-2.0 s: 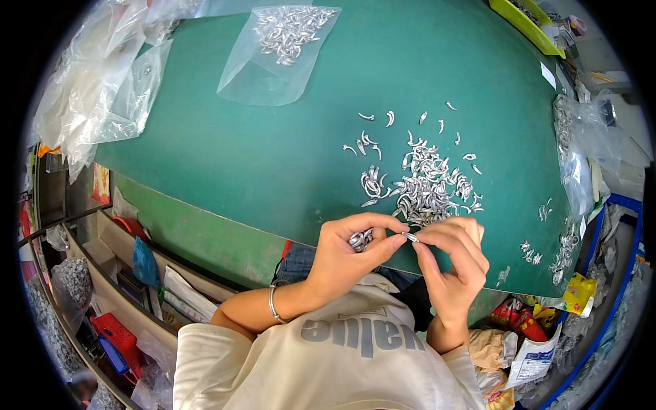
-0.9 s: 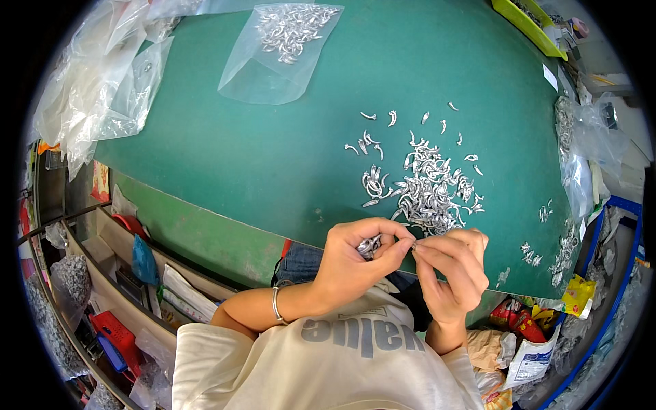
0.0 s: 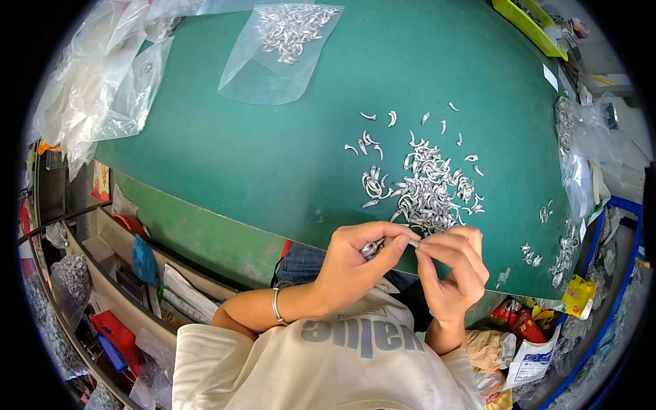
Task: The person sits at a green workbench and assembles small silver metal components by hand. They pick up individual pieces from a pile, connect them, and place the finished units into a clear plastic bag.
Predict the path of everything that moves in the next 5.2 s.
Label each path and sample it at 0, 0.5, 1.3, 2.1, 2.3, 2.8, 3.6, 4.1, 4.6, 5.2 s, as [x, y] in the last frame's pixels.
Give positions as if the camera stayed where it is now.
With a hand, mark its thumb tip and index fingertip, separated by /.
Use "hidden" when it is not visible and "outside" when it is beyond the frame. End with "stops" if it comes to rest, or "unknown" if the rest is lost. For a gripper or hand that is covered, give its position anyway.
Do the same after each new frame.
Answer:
pile of curved silver pieces: [427, 191] [427, 191] [427, 191] [427, 191] [427, 191] [427, 190] [433, 205] [428, 196] [420, 190] [420, 190]
handful of silver pieces: [371, 248] [370, 251] [360, 211] [265, 84] [268, 44] hidden hidden hidden hidden hidden
curved silver piece: [414, 244] [421, 247] [496, 17] hidden hidden hidden hidden hidden hidden hidden
curved silver piece: hidden hidden hidden hidden hidden hidden hidden hidden [467, 222] [434, 251]
left hand: [403, 240]/[413, 238] [405, 246]/[414, 239] [391, 198]/[400, 206] [244, 64]/[261, 55] [245, 25]/[253, 21] [372, 148]/[379, 115] [417, 185]/[447, 159] [405, 218]/[433, 188] [400, 229]/[420, 202] [423, 252]/[428, 244]
right hand: [417, 251]/[425, 246] [420, 252]/[432, 245] [505, 30]/[497, 20] [462, 209]/[464, 198] [465, 215]/[467, 205] [449, 193]/[472, 161] [447, 212]/[449, 172] [438, 222]/[448, 205] [462, 228]/[466, 218] [431, 255]/[440, 248]

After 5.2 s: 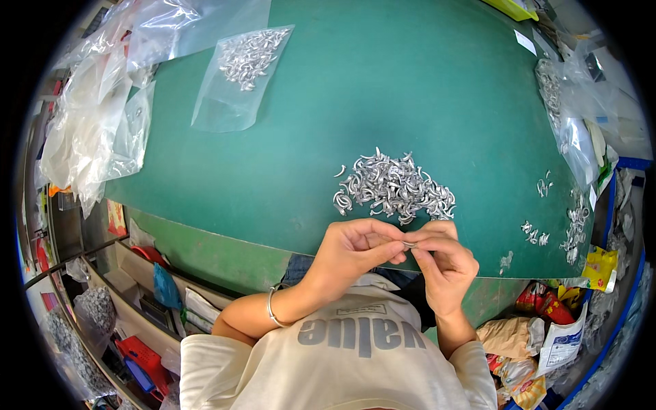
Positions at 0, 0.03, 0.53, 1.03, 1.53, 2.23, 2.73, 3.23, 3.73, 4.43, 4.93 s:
curved silver piece: [410, 245] [411, 244] [413, 252] [415, 254] [441, 263] [438, 272] [442, 280] [446, 289] [448, 291] [443, 298] [442, 298]
left hand: [397, 247]/[403, 239] [396, 247]/[402, 239] [397, 259]/[401, 249] [398, 262]/[404, 254] [413, 267]/[418, 248] [423, 279]/[433, 261] [423, 286]/[435, 271] [424, 291]/[438, 278] [423, 298]/[438, 280] [420, 304]/[435, 290] [419, 305]/[434, 290]
right hand: [409, 250]/[415, 242] [410, 250]/[416, 241] [412, 254]/[416, 248] [414, 255]/[418, 252] [424, 261]/[432, 249] [429, 274]/[441, 267] [428, 282]/[443, 277] [430, 288]/[446, 283] [436, 285]/[449, 280] [433, 292]/[446, 299] [432, 292]/[445, 300]

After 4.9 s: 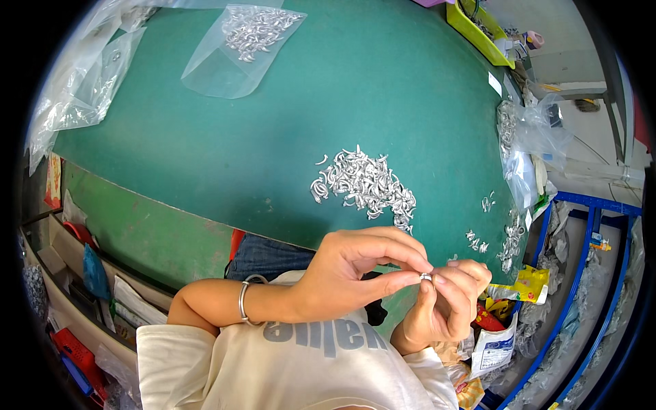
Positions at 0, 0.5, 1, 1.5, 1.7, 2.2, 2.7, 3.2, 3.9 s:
curved silver piece: [426, 277] [402, 237] hidden hidden hidden hidden hidden hidden hidden
curved silver piece: hidden hidden hidden [399, 216] [399, 234] [394, 240] hidden hidden hidden
curved silver piece: hidden hidden hidden hidden hidden hidden hidden [389, 205] [393, 227]
left hand: [407, 283]/[424, 268] [389, 234]/[401, 225] [438, 62]/[435, 57] [380, 214]/[388, 194] [392, 237]/[400, 218] [388, 238]/[392, 234] [368, 210]/[373, 214] [371, 210]/[376, 205] [383, 234]/[391, 223]
right hand: [412, 274]/[429, 278] [396, 243]/[410, 233] [381, 217]/[392, 198] [399, 224]/[406, 219] [400, 238]/[407, 233] [393, 239]/[398, 232] [379, 216]/[384, 207] [392, 211]/[397, 208] [391, 232]/[400, 220]

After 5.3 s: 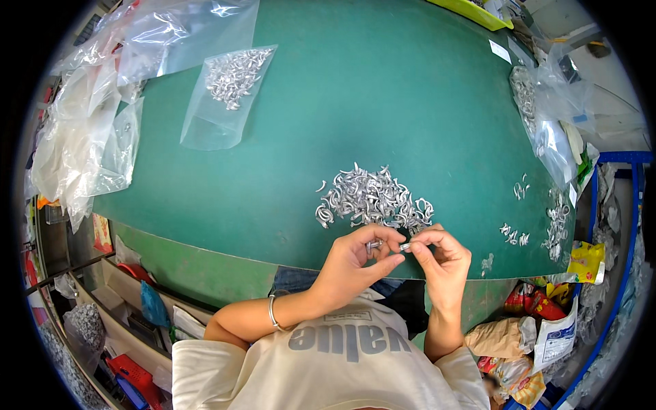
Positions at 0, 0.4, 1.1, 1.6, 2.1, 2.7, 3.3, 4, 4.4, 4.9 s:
curved silver piece: [405, 247] [405, 253] [419, 263] [437, 273] [466, 246] [489, 220] stops
curved silver piece: hidden hidden hidden hidden hidden [417, 236] [422, 260] [421, 281] [424, 279] [490, 218]
small handful of silver pieces: [373, 246] [372, 251] [386, 258] [402, 266] [370, 248] [376, 242] [383, 254] [393, 269] [396, 269] hidden
left hand: [397, 258]/[402, 243] [395, 256]/[400, 247] [407, 267]/[414, 261] [423, 277]/[433, 267] [393, 254]/[401, 239] [404, 250]/[411, 229] [413, 261]/[422, 252] [417, 282]/[429, 275] [419, 279]/[431, 275] [403, 253]/[412, 249]
right hand: [410, 245]/[414, 239] [407, 252]/[412, 249] [418, 267]/[426, 261] [438, 271]/[445, 267] [476, 223]/[482, 219] [420, 239]/[425, 231] [419, 266]/[432, 254] [426, 279]/[432, 276] [425, 278]/[435, 276] [493, 223]/[496, 222]

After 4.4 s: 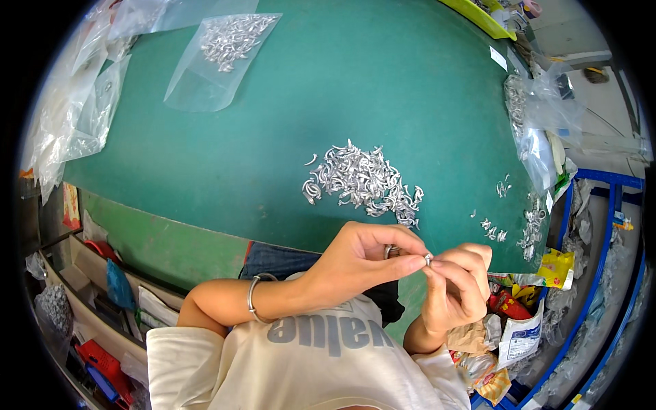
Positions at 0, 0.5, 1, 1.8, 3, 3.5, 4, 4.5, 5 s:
curved silver piece: [428, 259] [474, 211] stops
small handful of silver pieces: [391, 250] hidden hidden [371, 228] [371, 232] [380, 238] stops
curved silver piece: hidden hidden hidden hidden [427, 213] [404, 243] hidden hidden hidden
curved silver piece: hidden hidden hidden hidden hidden [426, 211] [424, 211] [414, 239] [412, 245]
left hand: [415, 262]/[426, 258] [391, 236]/[400, 233] [394, 258]/[401, 252] [398, 238]/[405, 223] [394, 236]/[400, 232] [402, 242]/[402, 244] [399, 233]/[401, 248] [403, 245]/[408, 235] [400, 246]/[403, 244]
right hand: [419, 262]/[431, 260] [474, 217]/[478, 215] [425, 200]/[425, 193] [412, 233]/[412, 229] [430, 219]/[433, 217] [405, 247]/[414, 244] [426, 216]/[429, 204] [410, 239]/[415, 234] [415, 241]/[421, 237]

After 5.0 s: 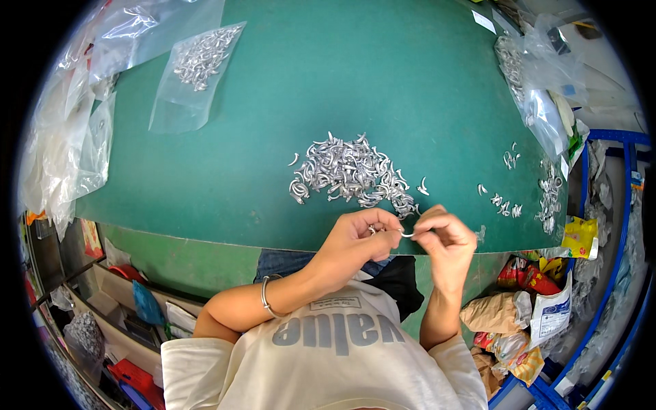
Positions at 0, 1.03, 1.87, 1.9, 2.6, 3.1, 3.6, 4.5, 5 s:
small handful of silver pieces: [374, 230] hidden [367, 230] [367, 230] [367, 231] [364, 231] [361, 231] [363, 236] [364, 238]
curved silver piece: [423, 182] [423, 182] [408, 226] [407, 226] hidden hidden hidden hidden hidden
curved silver piece: hidden hidden hidden hidden [415, 221] [397, 243] hidden hidden hidden
curved silver piece: hidden hidden hidden hidden hidden hidden [418, 223] [399, 250] hidden
left hand: [397, 236]/[400, 233] [391, 225]/[392, 240] [399, 230]/[402, 226] [398, 230]/[401, 227] [393, 233]/[398, 227] [393, 230]/[395, 240] [388, 227]/[395, 228] [390, 243]/[391, 249] [393, 241]/[396, 232]
right hand: [416, 229]/[421, 224] [434, 207]/[437, 199] [419, 226]/[412, 222] [417, 227]/[410, 223] [417, 230]/[421, 227] [421, 224]/[423, 219] [417, 227]/[423, 220] [414, 232]/[418, 225] [411, 237]/[415, 234]

